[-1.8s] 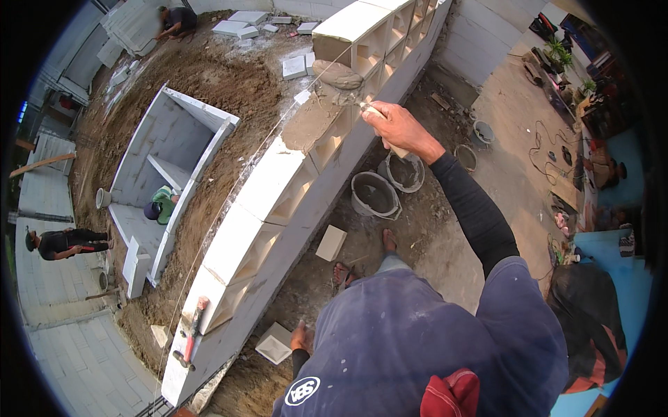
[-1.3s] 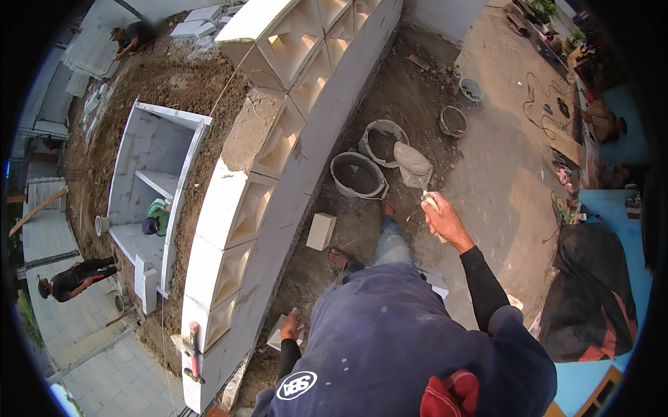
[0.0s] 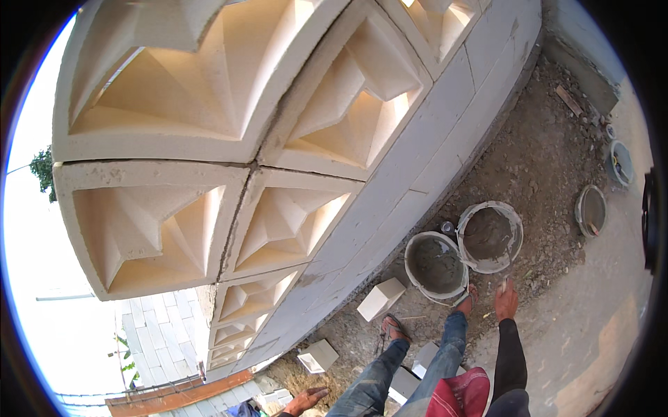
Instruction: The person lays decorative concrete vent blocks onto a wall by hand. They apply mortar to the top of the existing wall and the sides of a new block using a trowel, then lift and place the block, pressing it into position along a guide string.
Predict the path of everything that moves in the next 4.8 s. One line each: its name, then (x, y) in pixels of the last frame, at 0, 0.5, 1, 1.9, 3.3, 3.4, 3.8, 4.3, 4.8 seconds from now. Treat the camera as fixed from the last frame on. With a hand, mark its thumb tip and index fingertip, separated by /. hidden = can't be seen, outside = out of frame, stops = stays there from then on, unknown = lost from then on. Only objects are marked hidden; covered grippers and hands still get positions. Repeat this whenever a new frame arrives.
steel trowel with wooden handle: (505, 279) (536, 311) (510, 416) (576, 348) (644, 209) (638, 203) (607, 242) (527, 251) (503, 238)
left hand: (325, 391)/(324, 388) (337, 371)/(341, 365) (236, 337)/(242, 323) (263, 333)/(268, 314) (509, 343)/(488, 330) (510, 352)/(489, 340) (499, 379)/(483, 370) outside (485, 406)/(478, 404)
right hand: (498, 288)/(507, 279) (525, 320)/(533, 315) (504, 404)/(501, 405) (560, 350)/(559, 350) (636, 220)/(635, 223) (633, 217)/(631, 219) (608, 244)/(607, 248) (533, 251)/(539, 254) (531, 229)/(536, 221)

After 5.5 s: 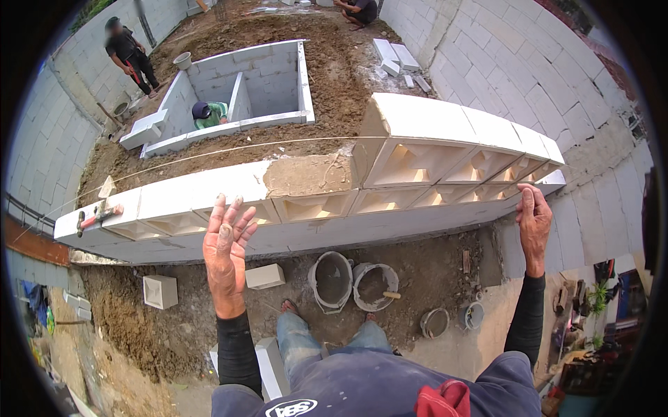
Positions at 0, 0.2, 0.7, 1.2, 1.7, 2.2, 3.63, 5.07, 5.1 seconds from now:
cream decorative vent block: (407, 144) (407, 144) (407, 144) (407, 144) (400, 139) (400, 144) (392, 95) (217, 320) (222, 319)
left hand: (225, 227)/(224, 199) (231, 183)/(242, 156) (240, 197)/(256, 179) (297, 127)/(297, 64) (374, 162)/(386, 90) (368, 154)/(384, 96) (351, 91)/(392, 34) (212, 333)/(201, 298) (217, 332)/(206, 298)
right hand: (524, 189)/(516, 186) (518, 132)/(514, 125) (421, 143)/(405, 97) (428, 135)/(408, 100) (439, 161)/(410, 102) (443, 158)/(409, 104) (429, 108)/(398, 54) (386, 319)/(394, 316) (387, 317)/(396, 314)

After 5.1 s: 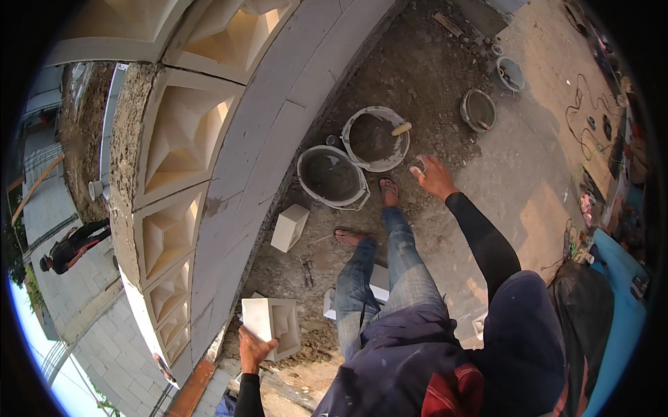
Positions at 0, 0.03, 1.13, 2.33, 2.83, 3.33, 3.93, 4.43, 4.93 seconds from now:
steel trowel with wooden handle: (392, 133) (392, 133) (396, 198) (380, 163) (396, 177) (382, 195) (394, 150) (411, 185) (393, 132)
cream decorative vent block: (271, 327) (273, 323) (335, 234) (354, 207) (354, 176) (361, 176) (364, 179) (367, 168) (366, 177)
left hand: (275, 344)/(246, 327) (277, 339)/(248, 323) (305, 250)/(322, 249) (310, 223)/(336, 216) (333, 191)/(352, 184) (340, 188)/(360, 183) (343, 187)/(360, 185) stops
right hand: (412, 170)/(420, 155) (412, 164)/(420, 149) (421, 226)/(421, 218) (397, 188)/(399, 178) (417, 213)/(419, 199) (408, 220)/(407, 203) (416, 174)/(404, 186) (431, 218)/(430, 206) (405, 167)/(407, 157)

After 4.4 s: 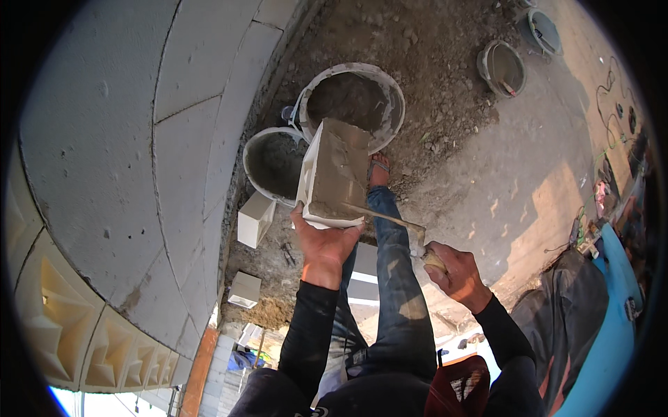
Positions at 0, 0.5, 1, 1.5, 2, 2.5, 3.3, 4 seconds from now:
steel trowel with wooden handle: (399, 224) (374, 118) (360, 241) (360, 181) (377, 128) (356, 123) (343, 190) (343, 190)
cream decorative vent block: (334, 173) (334, 187) (326, 182) (318, 189) (327, 210) (291, 284) (245, 330) (274, 339)
left hand: (302, 199)/(328, 185) (299, 210)/(328, 195) (296, 210)/(323, 194) (294, 215)/(321, 199) (299, 236)/(328, 223) (291, 301)/(302, 290) (259, 325)/(243, 318) (293, 333)/(272, 329)
right hand: (425, 263)/(428, 243) (397, 157)/(399, 140) (395, 264)/(401, 243) (398, 215)/(403, 195) (399, 156)/(405, 146) (377, 108)/(395, 119) (434, 285)/(455, 275) (407, 313)/(428, 288)

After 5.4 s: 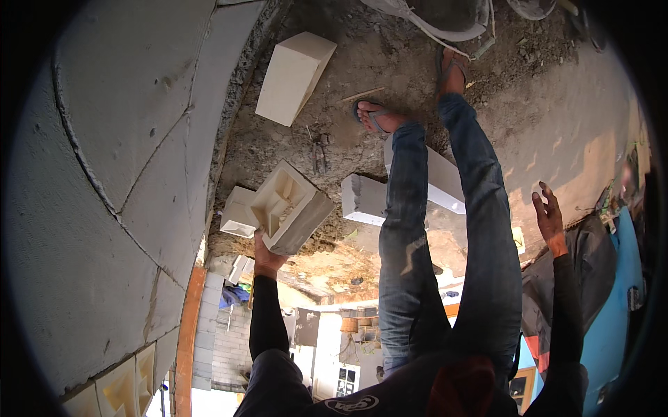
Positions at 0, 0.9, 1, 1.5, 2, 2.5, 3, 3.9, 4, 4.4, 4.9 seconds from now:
cream decorative vent block: (290, 208) (280, 149) (274, 149) (277, 154) stops
left hand: (261, 226)/(278, 216) (288, 156)/(251, 171) (287, 158)/(246, 174) (303, 271)/(271, 266) (295, 275)/(278, 252) (265, 279)/(270, 265) (255, 267)/(265, 253) (270, 296)/(269, 271) (270, 293)/(271, 270) (278, 279)/(279, 258) (274, 261)/(283, 249)

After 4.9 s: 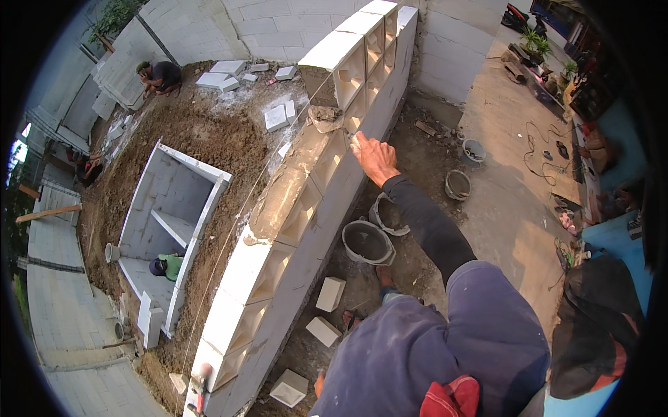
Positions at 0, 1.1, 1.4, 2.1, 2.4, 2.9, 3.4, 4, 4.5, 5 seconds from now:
steel trowel with wooden handle: (334, 124) (435, 197) (439, 207) (411, 221) (412, 194) (280, 247) (314, 156) (335, 121) (342, 102) (331, 86)
left hand: (321, 369)/(325, 371) (315, 350)/(310, 353) (314, 383)/(310, 383) (320, 383)/(314, 384) (316, 360)/(310, 363) (317, 359)/(317, 358) (327, 368)/(330, 368) (322, 364)/(323, 364) stops
right hand: (354, 146)/(361, 139) (442, 218)/(451, 208) (433, 221)/(437, 217) (413, 231)/(418, 233) (414, 215)/(415, 218) (294, 244)/(306, 250) (319, 153)/(330, 164) (346, 122)/(358, 127) (350, 123)/(360, 117) (344, 114)/(354, 107)

